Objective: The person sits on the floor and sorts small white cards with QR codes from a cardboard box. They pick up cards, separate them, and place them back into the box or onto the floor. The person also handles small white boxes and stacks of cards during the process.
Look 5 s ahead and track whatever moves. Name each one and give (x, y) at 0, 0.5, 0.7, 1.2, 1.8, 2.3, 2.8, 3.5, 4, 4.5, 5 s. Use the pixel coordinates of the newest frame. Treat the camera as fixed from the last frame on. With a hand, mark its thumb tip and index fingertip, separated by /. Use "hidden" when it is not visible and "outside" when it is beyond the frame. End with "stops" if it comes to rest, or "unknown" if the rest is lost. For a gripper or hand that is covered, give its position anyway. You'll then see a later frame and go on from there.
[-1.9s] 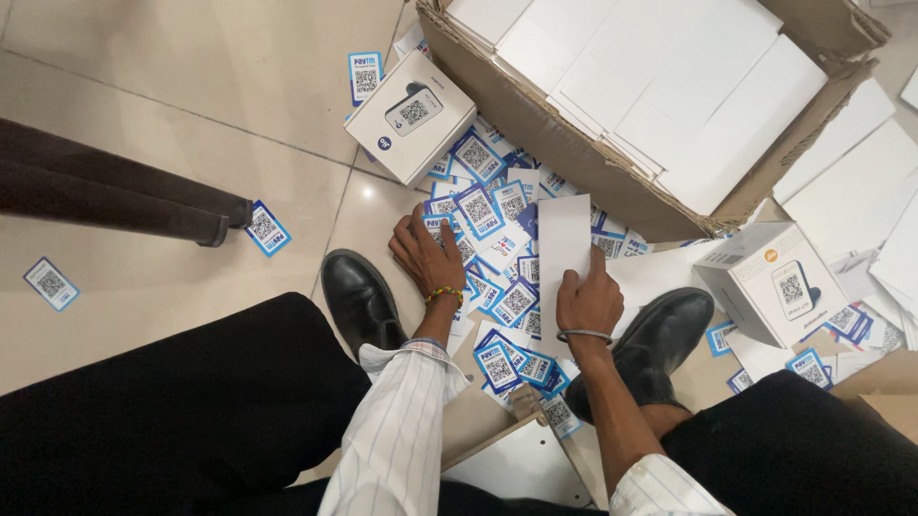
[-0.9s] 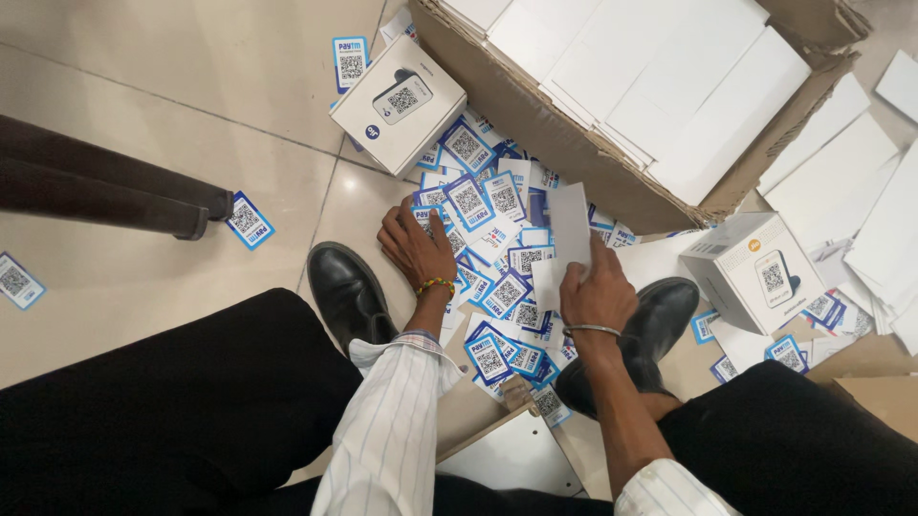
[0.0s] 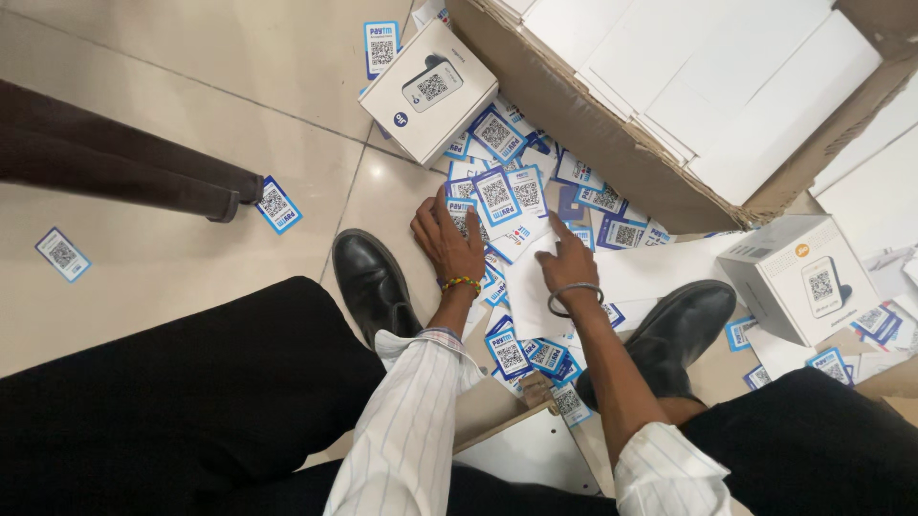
long white card sheet: (531, 294) (503, 283) (504, 287) (505, 290) (548, 280) (670, 253) (709, 248) (712, 241) (679, 227) (702, 262) (692, 248)
bunch of Paytm QR cards: (499, 218) (509, 211) (518, 216) (511, 219) (545, 199) (682, 135) (707, 130) (728, 119) (667, 120) (735, 151) (705, 142)
white Paytm UPI card: hidden hidden hidden hidden hidden hidden (856, 29) outside stops
blue QR code card: (526, 191) (543, 179) (558, 177) (557, 173) (593, 116) outside (766, 26) (796, 32) outside outside outside
white Paytm UPI card: hidden hidden hidden hidden hidden hidden hidden hidden (719, 41) (817, 106) (860, 42)
blue QR code card: (496, 198) (507, 188) (514, 187) (515, 175) (544, 117) (668, 27) (687, 76) (718, 67) (638, 62) (734, 96) (683, 84)
blue QR code card: hidden hidden hidden (496, 248) (530, 228) (657, 182) (685, 201) (701, 191) (651, 177) (698, 215) (675, 201)
left hand: (472, 209)/(442, 185) (491, 214)/(466, 200) (496, 219)/(482, 210) (501, 217)/(486, 197) (549, 160)/(545, 149) (690, 82)/(679, 66) (710, 110)/(696, 89) (738, 105)/(727, 89) (666, 95)/(651, 86) (748, 136)/(739, 123) (709, 114)/(695, 102)
right hand: (541, 254)/(555, 209) (523, 236)/(542, 209) (517, 238)/(535, 210) (524, 251)/(543, 211) (562, 228)/(582, 170) (724, 156)/(744, 107) (894, 27)/(875, 47) (859, 29)/(820, 48) outside (835, 95)/(821, 106) outside

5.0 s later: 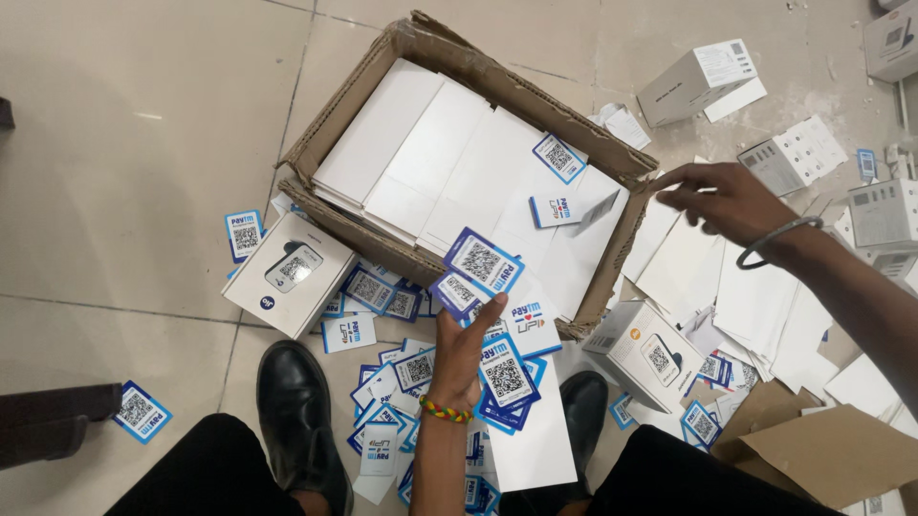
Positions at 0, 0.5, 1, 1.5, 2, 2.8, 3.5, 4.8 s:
long white card sheet: (528, 416) (536, 434) (517, 413) (527, 431) (527, 421) (531, 411) (538, 407) (527, 401)
bunch of Paytm QR cards: (502, 337) (534, 355) (493, 337) (521, 359) (516, 364) (515, 361) (517, 361) (509, 362)
blue QR code card: (483, 262) (554, 266) (572, 266) stops
white Paytm UPI card: hidden hidden (472, 274) (552, 279) (436, 241) (527, 192) stops
white Paytm UPI card: hidden hidden hidden hidden (546, 291) (502, 192) (464, 104) (464, 104)
blue QR code card: (503, 373) (527, 394) (493, 370) (514, 392) (511, 385) (512, 382) (516, 386) (507, 388)
left hand: (504, 299)/(496, 277) (552, 324)/(540, 304) (494, 299)/(490, 280) (536, 314)/(537, 302) (533, 313)/(530, 304) (529, 311)/(523, 295) (530, 310)/(527, 302) (520, 307)/(522, 302)
right hand: (660, 198)/(652, 193) (570, 266)/(562, 263) (636, 266)/(658, 254) (580, 285)/(581, 274) (569, 283)/(576, 285) (574, 288)/(572, 294) (560, 296)/(551, 276) (547, 269)/(547, 261)

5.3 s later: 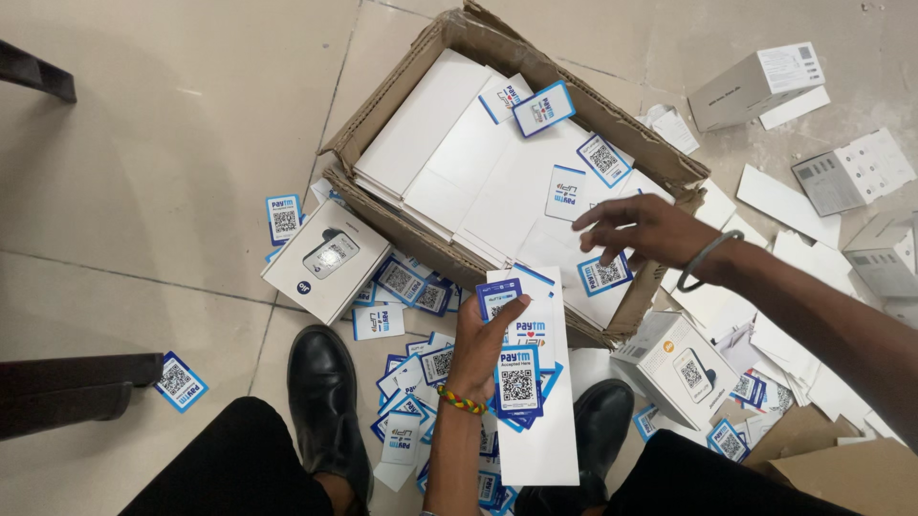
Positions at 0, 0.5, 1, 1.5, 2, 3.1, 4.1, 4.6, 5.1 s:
long white card sheet: (539, 390) (552, 400) (544, 391) (552, 406) (548, 403) (538, 369) (540, 379) stops
bunch of Paytm QR cards: (519, 355) (538, 360) (524, 359) (536, 363) (537, 368) (524, 366) (528, 379) stops
white Paytm UPI card: hidden (569, 277) (571, 184) (492, 173) stops
blue QR code card: hidden (536, 308) (515, 302) (537, 310) (539, 307) (577, 206) (555, 254) stops
white Paytm UPI card: hidden hidden hidden hidden (562, 351) (534, 320) (549, 337) (561, 274) (410, 160)
blue QR code card: (518, 380) (533, 391) (522, 386) (530, 394) (531, 395) (522, 371) (521, 386) (524, 371) (523, 369)
left hand: (526, 300)/(527, 296) (562, 316)/(560, 309) (540, 306)/(539, 304) (565, 323)/(559, 317) (567, 324)/(560, 322) (524, 290)/(526, 286) (549, 310)/(539, 292) (542, 303)/(544, 293) (532, 296)/(540, 288)
right hand: (589, 235)/(579, 230) (561, 296)/(561, 285) (614, 168)/(601, 168) (553, 300)/(559, 280) (556, 289)/(550, 285) (612, 201)/(611, 201) (558, 333)/(552, 267) (572, 256)/(569, 245) (561, 215)/(556, 214)

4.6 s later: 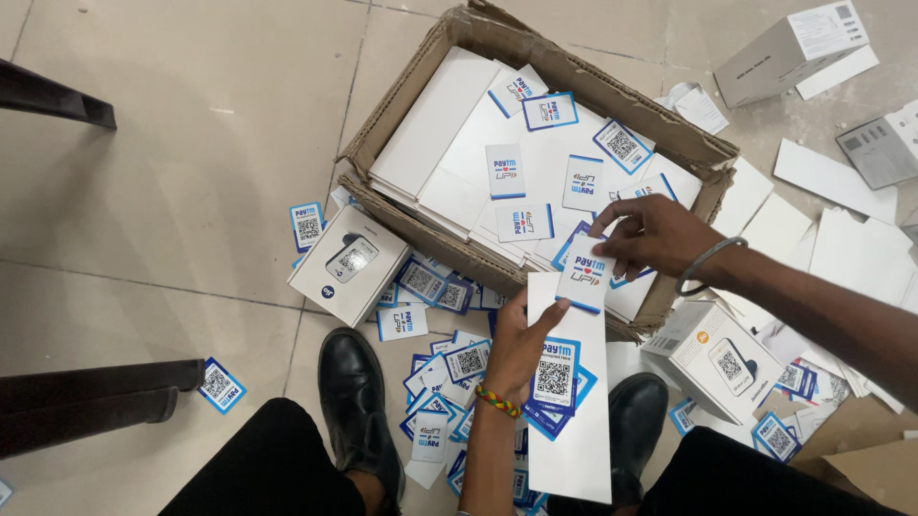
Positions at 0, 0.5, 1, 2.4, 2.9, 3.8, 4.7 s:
long white card sheet: (569, 387) (566, 385) (546, 332) (527, 325) (503, 316) (637, 95) (641, 231)
bunch of Paytm QR cards: (555, 384) (554, 379) (538, 342) (538, 315) hidden hidden hidden
white Paytm UPI card: (584, 272) (427, 174) stops
blue QR code card: (554, 373) (557, 369) (532, 328) (452, 88) stops
blue QR code card: hidden hidden hidden (544, 307) (511, 145) (495, 151) (495, 151)
left hand: (567, 303)/(569, 293) (556, 297)/(565, 288) (479, 275)/(487, 268) (516, 275)/(510, 273) (482, 274)/(476, 273) (506, 293)/(498, 282) (587, 299)/(562, 254)
right hand: (595, 252)/(593, 241) (580, 212)/(576, 211) (552, 339)/(568, 264) (545, 289)/(553, 277) (578, 145)/(569, 151) (716, 166)/(714, 126) (756, 305)/(731, 285)

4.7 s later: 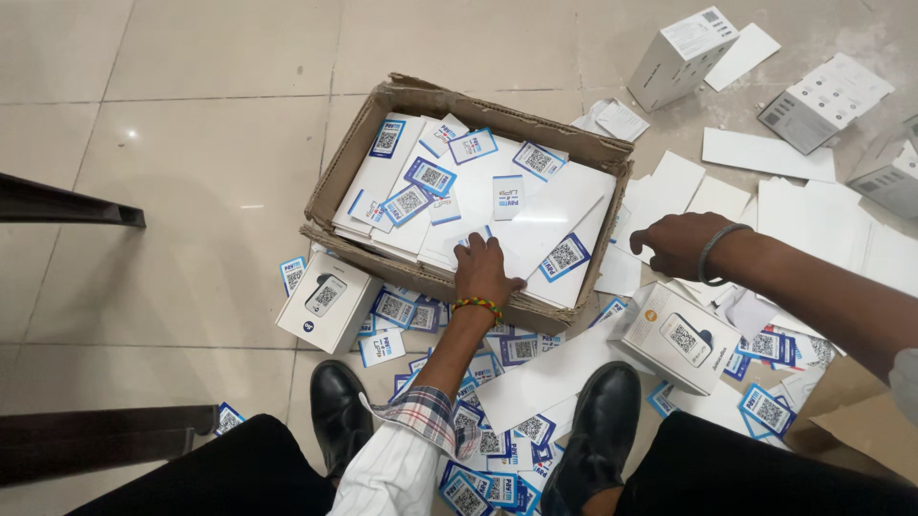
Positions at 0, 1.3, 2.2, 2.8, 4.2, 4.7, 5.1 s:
long white card sheet: (552, 222) (557, 245) stops
handful of Paytm QR cards: hidden (466, 429) (440, 411) (440, 417) (416, 374) (415, 376) (404, 363)
left hand: (522, 289)/(495, 255) (534, 348)/(521, 326) (417, 442)/(437, 376) (430, 418)/(430, 376) (399, 355)/(399, 351) (424, 370)/(424, 358) (408, 358)/(387, 356)
right hand: (659, 264)/(641, 253) (601, 305)/(608, 296) (473, 468)/(454, 374) (458, 466)/(462, 396) (436, 368)/(431, 342) (441, 357)/(431, 321) (501, 501)/(446, 453)

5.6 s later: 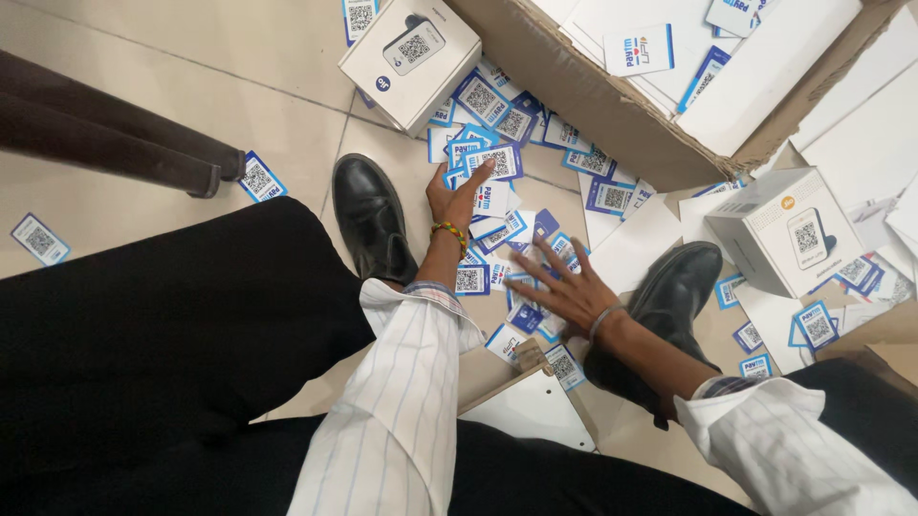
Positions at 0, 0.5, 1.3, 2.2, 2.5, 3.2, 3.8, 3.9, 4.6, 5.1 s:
handful of Paytm QR cards: (483, 172) (471, 147) (485, 117) (450, 116) (450, 49) (648, 47) (717, 72) (716, 71) (743, 81) (634, 69)
handful of Paytm QR cards: (534, 280) (507, 250) (501, 246) (668, 204) (694, 204) (834, 151) (861, 107) (864, 103) outside (858, 48)
left hand: (492, 163)/(473, 155) (480, 138)/(467, 138) (490, 106)/(475, 103) (435, 107)/(425, 123) (441, 26)/(426, 40) (637, 19)/(621, 24) (744, 45)/(717, 40) (745, 46)/(715, 40) (702, 46)/(725, 32) (646, 49)/(623, 52)
right hand: (573, 353)/(507, 284) (526, 302)/(516, 205) (506, 257)/(506, 221) (670, 225)/(679, 171) (705, 231)/(712, 183) (858, 174)/(861, 122) (828, 125)/(823, 41) (837, 120)/(833, 41) (888, 14)/outside (874, 38)/(857, 43)

